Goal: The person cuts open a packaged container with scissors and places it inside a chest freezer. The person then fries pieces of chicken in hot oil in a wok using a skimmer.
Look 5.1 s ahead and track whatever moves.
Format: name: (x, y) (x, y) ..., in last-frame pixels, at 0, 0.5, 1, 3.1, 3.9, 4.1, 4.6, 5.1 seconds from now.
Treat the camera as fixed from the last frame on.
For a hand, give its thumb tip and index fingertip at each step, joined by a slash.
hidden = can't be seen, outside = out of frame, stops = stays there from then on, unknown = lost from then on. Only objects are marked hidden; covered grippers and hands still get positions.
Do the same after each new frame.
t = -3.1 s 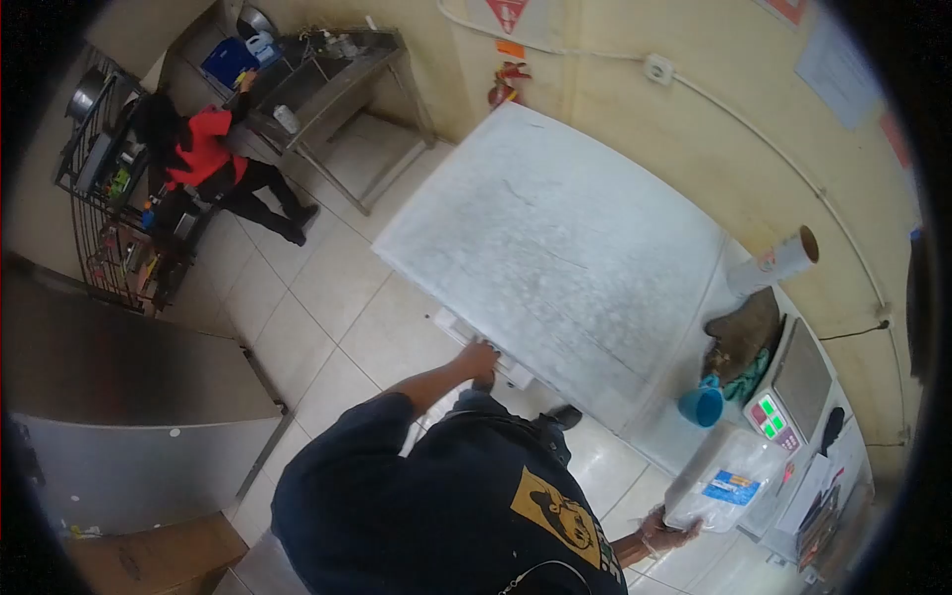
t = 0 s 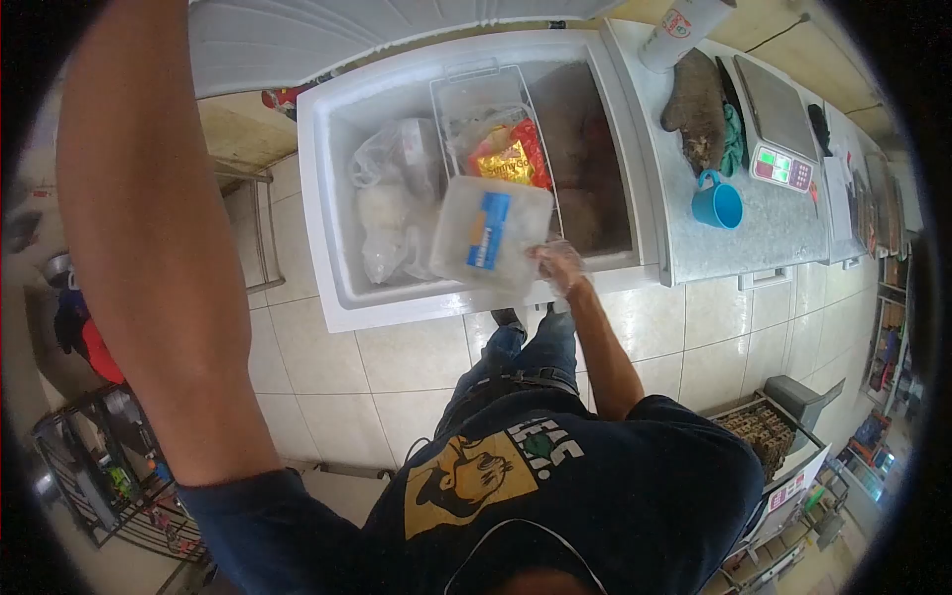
clear plastic container with blue label: hidden hidden (382, 200) (415, 216) hidden hidden hidden hidden
white chest freezer lid: hidden hidden outside hidden (579, 185) hidden hidden hidden

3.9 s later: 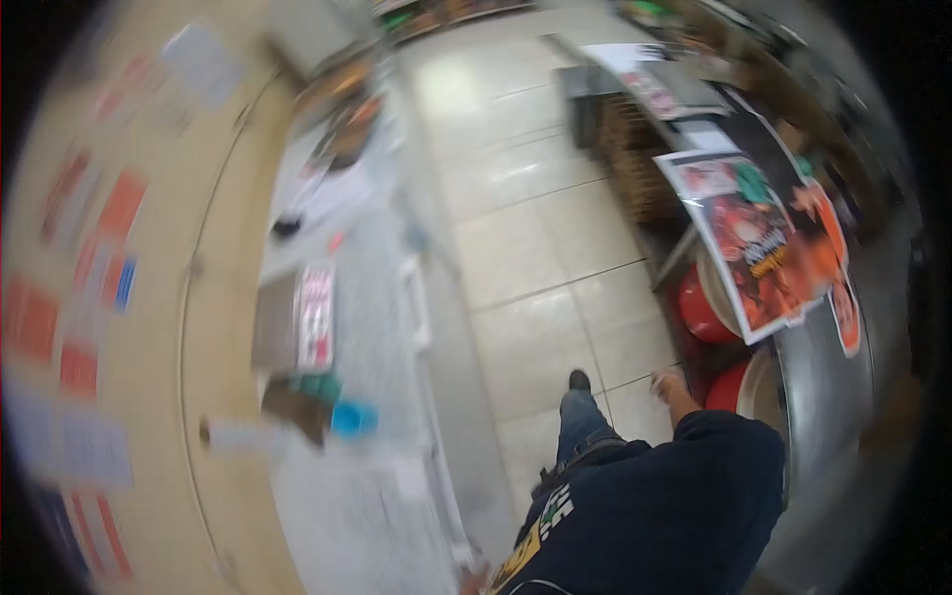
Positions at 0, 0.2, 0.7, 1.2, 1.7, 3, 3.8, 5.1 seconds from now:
left hand: (483, 531)/(461, 531) (490, 424)/(478, 436) (487, 242)/(478, 257) (533, 51)/(527, 58) (479, 59)/(475, 65) (589, 9)/(589, 11) (693, 35)/(689, 37) (849, 104)/(848, 109)
right hand: (651, 375)/(652, 379) (642, 362)/(643, 365) (594, 160)/(594, 160) (579, 83)/(583, 86) (562, 38)/(565, 41) (598, 52)/(597, 53) (706, 75)/(706, 77) (846, 98)/(849, 101)

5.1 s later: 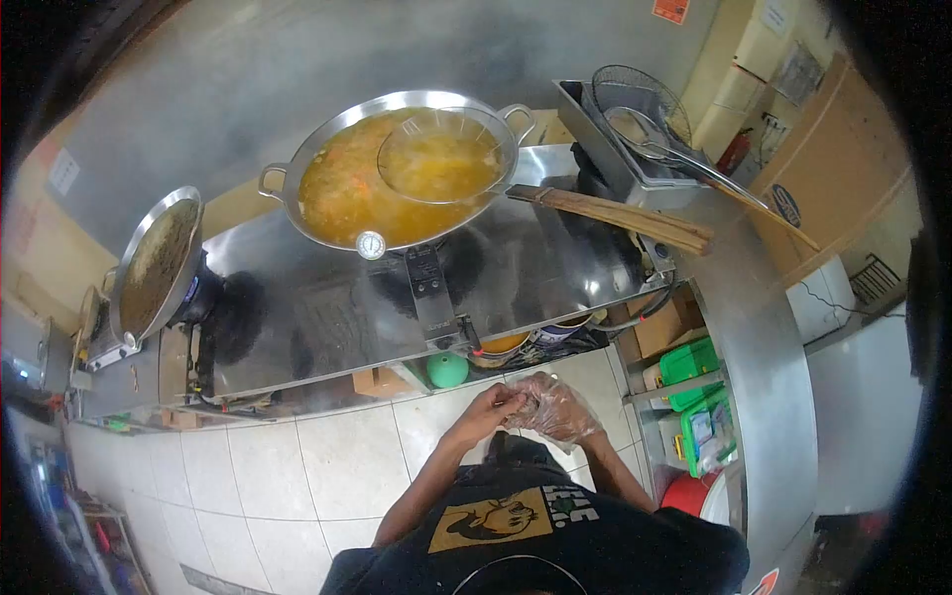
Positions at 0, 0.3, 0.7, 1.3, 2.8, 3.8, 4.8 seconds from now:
wire spider skimmer with flat wooden handle: (440, 158) (440, 158) (443, 159) (433, 151) (147, 248) (146, 297) (153, 289)
small pale battered food piece: (524, 402) (550, 399) (556, 413) (499, 462) (174, 522) (151, 512) (179, 480)
golden fried chicken piece: hidden hidden hidden (473, 187) (89, 322) hidden hidden
left hand: (522, 397)/(521, 397) (543, 387)/(555, 392) (547, 403)/(560, 406) (481, 462)/(502, 456) (165, 523)/(174, 517) (144, 512)/(150, 506) (171, 471)/(183, 476)
right hand: (514, 421)/(514, 391) (576, 394)/(567, 358) (616, 260)/(667, 204) (671, 118)/(681, 118) (80, 233)/(92, 226) (95, 286)/(99, 282) (367, 521)/(376, 521)

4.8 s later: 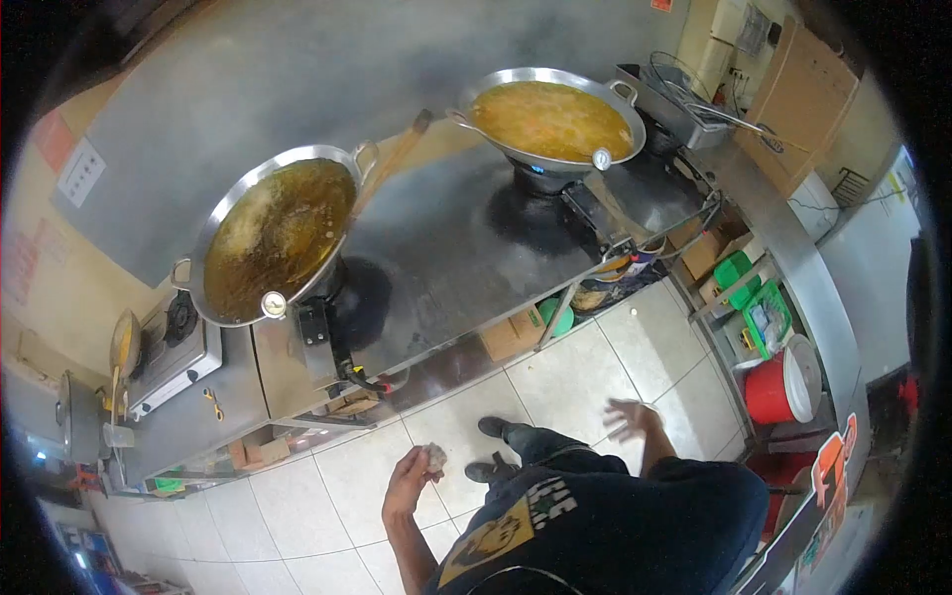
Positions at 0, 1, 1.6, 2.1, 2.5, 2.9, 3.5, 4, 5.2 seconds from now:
small pale battered food piece: (433, 457) (697, 381) (720, 367) hidden hidden hidden (676, 218) (690, 165) (679, 103)
left hand: (420, 448)/(435, 449) (728, 373)/(709, 368) (652, 268)/(655, 272) (627, 239)/(636, 243) (605, 253)/(609, 259) (611, 249)/(616, 253) (622, 250)/(620, 257) (622, 288)/(619, 295) (644, 325)/(643, 329)
right hand: (614, 421)/(616, 421) (742, 361)/(728, 365) (725, 343)/(722, 349) (712, 370)/(712, 372) (719, 387)/(719, 389) (737, 351)/(737, 356) (690, 201)/(690, 200) (712, 146)/(709, 145) (745, 113)/(744, 110)

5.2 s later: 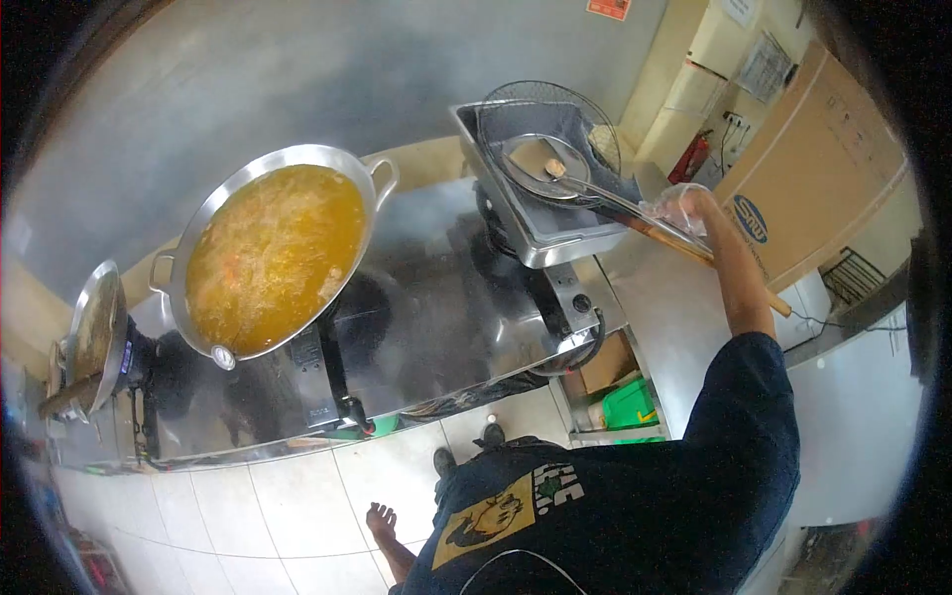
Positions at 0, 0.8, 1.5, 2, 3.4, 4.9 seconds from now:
fine mesh skimmer with metal handle: (546, 165) (575, 140) (524, 39) (292, 158) (261, 246) (221, 194)
left hand: (370, 503)/(377, 503) (382, 513)/(389, 514) (301, 506)/(302, 510) (221, 406)/(193, 387) (224, 391)/(198, 371) (169, 419)/(160, 410)
right hand: (653, 212)/(661, 201) (686, 165)/(694, 165) (657, 165)/(643, 162) (348, 208)/(356, 198) (312, 236)/(308, 244) (261, 246)/(254, 227)

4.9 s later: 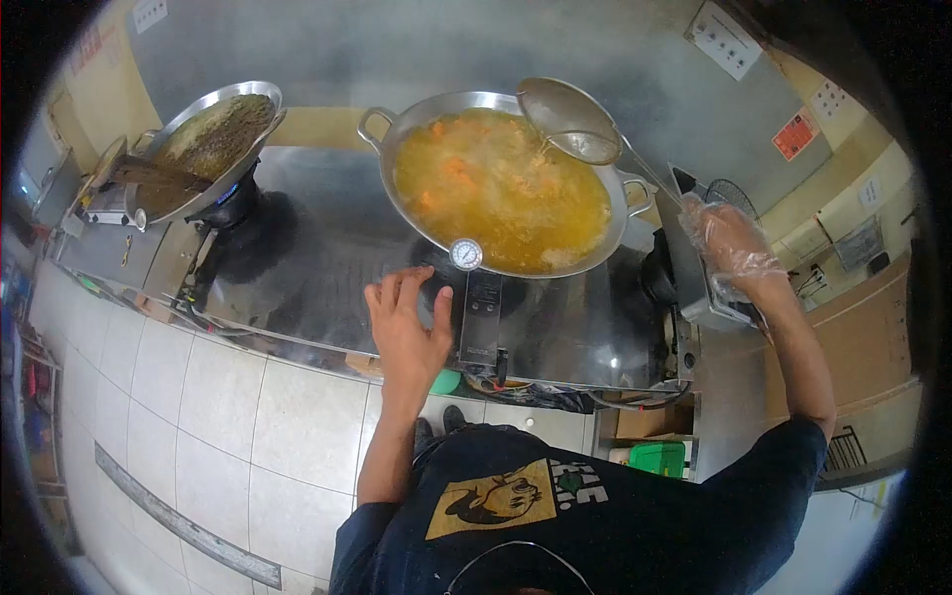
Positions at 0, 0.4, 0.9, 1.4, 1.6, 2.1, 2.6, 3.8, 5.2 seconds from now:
fine mesh skimmer with metal handle: (568, 120) (591, 179) (508, 209) (526, 176) (560, 172) (588, 170) (594, 130) (458, 141) (508, 130)
left hand: (443, 293)/(431, 275) (485, 328)/(472, 304) (484, 287)/(468, 254) (485, 290)/(474, 254) (484, 292)/(473, 256) (429, 333)/(415, 302) (329, 430)/(301, 417) (313, 460)/(279, 447) (488, 294)/(471, 261)
right hand: (706, 229)/(696, 209) (668, 234)/(667, 235) (617, 227)/(612, 230) (615, 223)/(615, 224) (640, 230)/(638, 230) (681, 228)/(679, 217) (688, 212)/(688, 210) (576, 211)/(573, 209) (630, 227)/(618, 208)

